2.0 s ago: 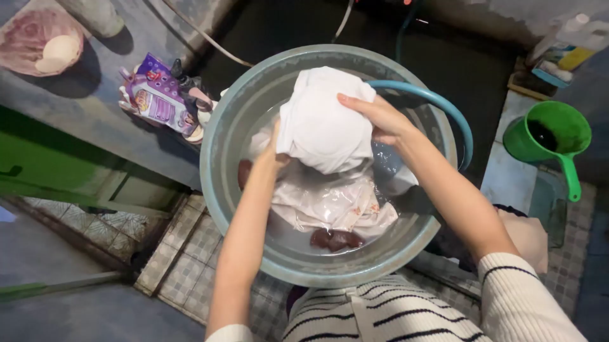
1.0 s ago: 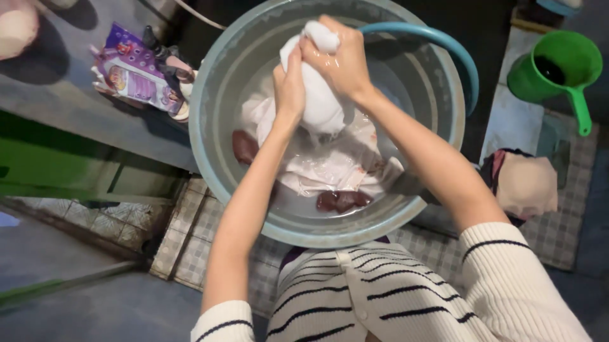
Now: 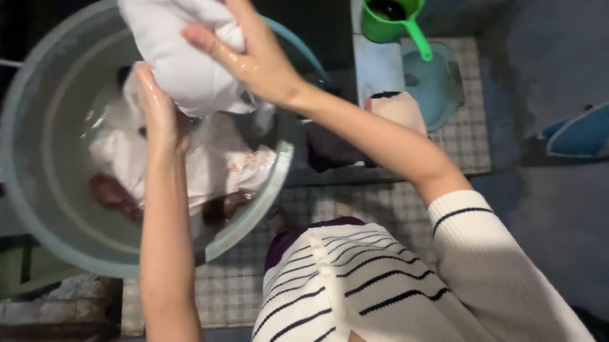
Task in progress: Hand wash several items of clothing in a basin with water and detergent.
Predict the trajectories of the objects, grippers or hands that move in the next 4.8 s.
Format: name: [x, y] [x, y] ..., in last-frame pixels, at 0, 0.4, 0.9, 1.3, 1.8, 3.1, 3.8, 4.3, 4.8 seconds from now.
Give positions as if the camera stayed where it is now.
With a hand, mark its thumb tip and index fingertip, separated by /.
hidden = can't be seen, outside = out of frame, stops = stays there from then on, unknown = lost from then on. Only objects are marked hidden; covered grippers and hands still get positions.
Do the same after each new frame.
white garment: [192, 57] [360, 73] [373, 127] [377, 113] [378, 123] [405, 112] stops
small black garment: hidden [161, 108] [161, 108] [161, 108] [161, 108] [161, 108] [161, 108] [190, 125] [134, 100]
left hand: [136, 60]/[167, 39] [335, 67]/[310, 42] [361, 114]/[348, 106] [360, 100]/[348, 93] [373, 112]/[370, 98] [367, 111]/[354, 79] [179, 162]/[146, 137] [188, 156]/[161, 134] [160, 132]/[136, 116]
right hand: [188, 33]/outside [411, 41]/[419, 13] [401, 128]/[404, 117] [404, 121]/[403, 117] [384, 116]/[382, 98] [369, 95]/[357, 73] [200, 132]/[175, 106] [219, 124]/[212, 116] [134, 92]/[113, 85]

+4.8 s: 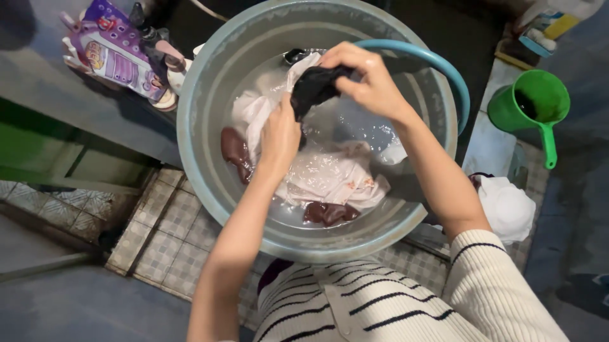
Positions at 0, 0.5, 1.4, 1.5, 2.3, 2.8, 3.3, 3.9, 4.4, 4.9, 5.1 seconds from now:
small black garment: [314, 89] [295, 116] [317, 94] [314, 97] [296, 127] [309, 117] [308, 122] [314, 108] [307, 53] [281, 112] [289, 116]
left hand: [301, 120]/[291, 97] [282, 131]/[270, 106] [286, 138]/[291, 112] [271, 129]/[272, 106] [261, 139]/[252, 119] [283, 169]/[275, 146] [277, 150]/[279, 137] [292, 144]/[276, 103] [299, 118]/[292, 102] [265, 103]/[284, 94] [273, 102]/[293, 107]
right hand: [333, 89]/[323, 74] [306, 110]/[305, 105] [342, 83]/[347, 66] [332, 71]/[335, 55] [340, 129]/[332, 120] [338, 87]/[338, 79] [327, 99]/[324, 91] [329, 92]/[318, 83] unknown

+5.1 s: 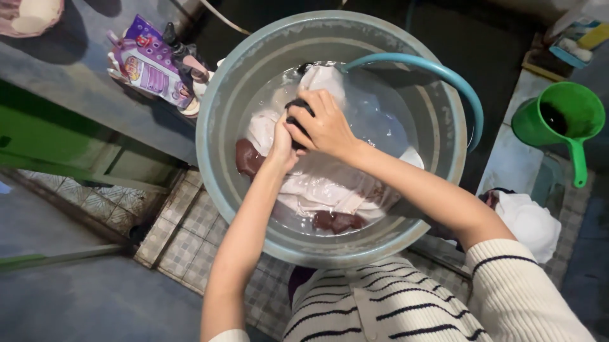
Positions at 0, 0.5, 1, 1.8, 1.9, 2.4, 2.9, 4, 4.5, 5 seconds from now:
small black garment: [299, 120] [323, 142] [461, 122] [525, 226] [518, 228] [523, 219] [561, 230] stops
pale pink floral garment: [328, 185] [328, 185] [328, 185] [328, 185] [328, 185] [328, 185] [328, 185] [345, 183] [362, 160] [350, 129]
left hand: [286, 109]/[305, 114] [320, 116]/[325, 128] [465, 116]/[461, 91] [514, 205]/[509, 189] [499, 209]/[493, 188] [516, 218]/[518, 192] [527, 196]/[520, 159] [324, 168]/[310, 139] [333, 161]/[312, 137] [326, 138]/[307, 135]
right hand: [289, 127]/[292, 111] [312, 115]/[332, 119] [474, 107]/[462, 108] [549, 202]/[544, 204] [539, 209]/[545, 202] [504, 219]/[517, 197] [507, 190]/[520, 164] [364, 189]/[360, 175] [383, 120]/[385, 117] [389, 65]/[391, 63]

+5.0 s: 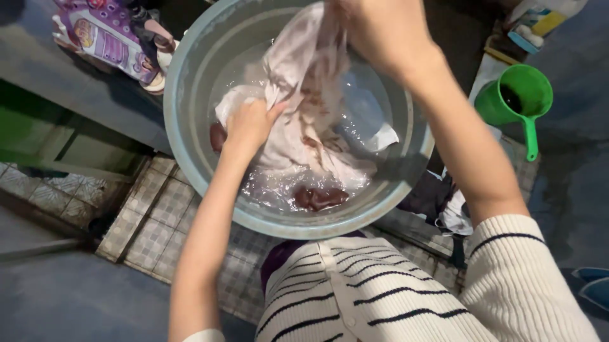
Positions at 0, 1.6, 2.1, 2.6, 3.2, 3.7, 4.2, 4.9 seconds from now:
pale pink floral garment: [304, 100] [312, 66] [291, 115] [302, 48] [297, 36] [274, 8] [304, 38] [297, 52]
left hand: [283, 112]/[264, 108] [276, 65]/[259, 58] [291, 155]/[275, 111] [253, 54]/[269, 17] [284, 7]/outside [309, 79]/[295, 44] [270, 65]/[277, 48] [261, 72]/[275, 24]
right hand: [344, 30]/[346, 27] [370, 24]/[364, 8] [322, 122]/[295, 88] [340, 32]/[335, 7] [287, 41]/outside outside unknown

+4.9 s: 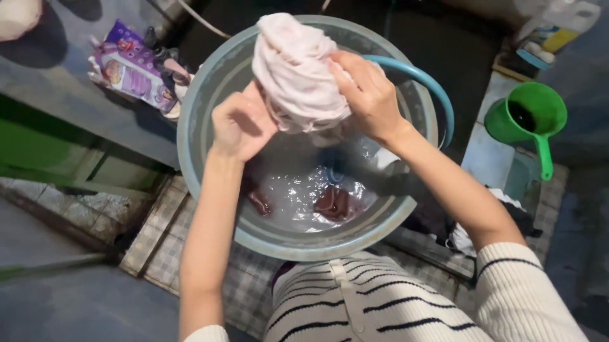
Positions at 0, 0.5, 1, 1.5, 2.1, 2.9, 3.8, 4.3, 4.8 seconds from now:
pale pink floral garment: [300, 76] [324, 74] [370, 89] [571, 202] [425, 200] [423, 203] [430, 204] [414, 226] [414, 226]
left hand: [267, 94]/[281, 52] [281, 50]/[302, 39] [368, 53]/[389, 54] [551, 150]/[547, 132] [401, 180]/[404, 178] [400, 184]/[392, 169] [410, 213]/[418, 186] [376, 217]/[373, 178] [273, 207]/[255, 177]
right hand: [335, 88]/[331, 61] [341, 107]/[374, 45] [420, 111]/[436, 95] [570, 214]/outside [445, 204]/[447, 195] [430, 214]/[427, 186] [409, 220]/[438, 192] [416, 193]/[429, 162] [327, 189]/[306, 161]

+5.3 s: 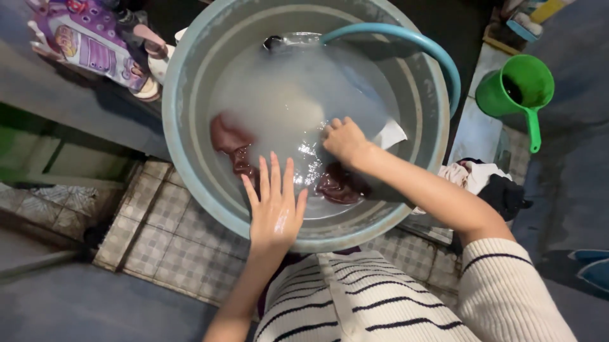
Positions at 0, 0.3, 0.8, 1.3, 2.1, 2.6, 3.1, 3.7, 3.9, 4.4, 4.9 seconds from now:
blue denim jeans: [344, 119] [323, 123] [331, 48] [326, 68] [316, 86] [297, 72] [297, 120] [313, 74] [335, 77] [315, 50] [320, 36]
left hand: [305, 191]/[286, 159] [305, 191]/[286, 160] [354, 113]/[297, 61] [299, 105]/[270, 86] [246, 52]/[257, 37] [169, 37]/[156, 26] [244, 119]/[232, 113] [231, 89]/[195, 28] [232, 155]/[223, 82] [272, 28]/[258, 7] [316, 66]/[264, 0]
right hand: [342, 151]/[333, 142] [341, 113]/[329, 106] unknown

